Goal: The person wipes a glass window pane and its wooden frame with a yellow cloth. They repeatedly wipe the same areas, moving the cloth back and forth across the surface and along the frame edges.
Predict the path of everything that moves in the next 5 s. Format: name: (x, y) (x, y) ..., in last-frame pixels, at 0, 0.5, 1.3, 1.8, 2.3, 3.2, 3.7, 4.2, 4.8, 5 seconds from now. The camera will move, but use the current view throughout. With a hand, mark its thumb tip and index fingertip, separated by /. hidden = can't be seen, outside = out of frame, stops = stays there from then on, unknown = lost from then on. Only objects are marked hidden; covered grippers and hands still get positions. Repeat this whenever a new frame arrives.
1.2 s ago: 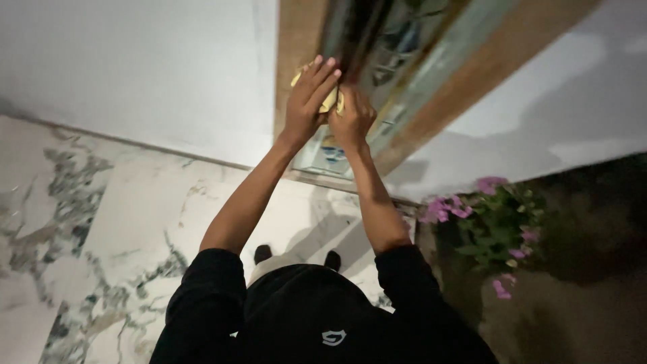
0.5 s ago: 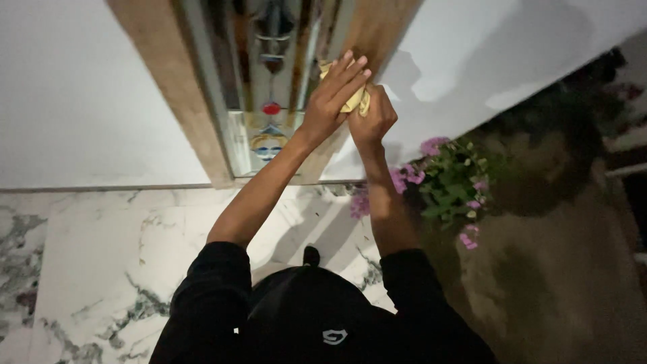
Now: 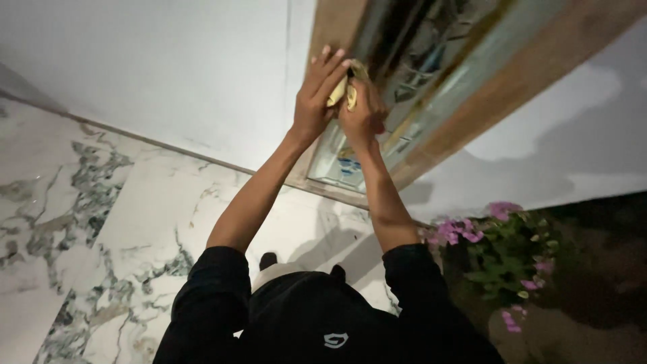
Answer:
yellow cloth: (344, 89) (373, 81) (464, 96) (329, 71) (416, 116) (371, 113) (339, 87) (377, 126) (335, 159) (332, 165)
left hand: (346, 91)/(347, 62) (375, 78)/(375, 49) (462, 91)/(481, 67) (328, 62)/(330, 40) (416, 116)/(430, 93) (373, 114)/(380, 93) (344, 85)/(345, 59) (358, 103)/(358, 87) (326, 126)/(324, 115) (327, 130)/(325, 120)
right hand: (348, 89)/(352, 78) (383, 75)/(397, 71) (474, 85)/(489, 84) (336, 56)/(349, 54) (429, 103)/(438, 102) (379, 102)/(385, 96) (349, 76)/(356, 68) (430, 141)/(435, 124) (451, 164)/(442, 144) (453, 166)/(444, 147)

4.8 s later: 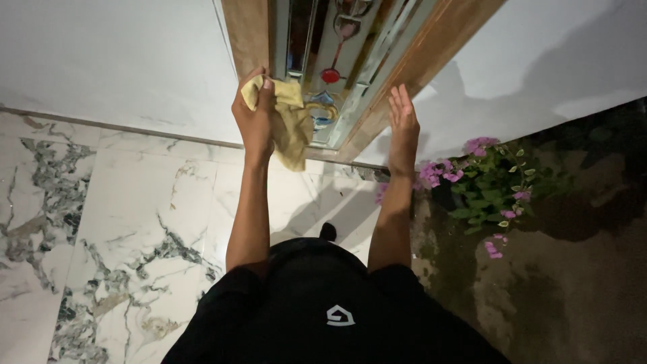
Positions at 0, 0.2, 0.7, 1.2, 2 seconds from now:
right hand: (412, 105)/(403, 84) (414, 107)/(405, 87) (411, 111)/(402, 90) (409, 114)/(400, 94) (410, 117)/(404, 97)

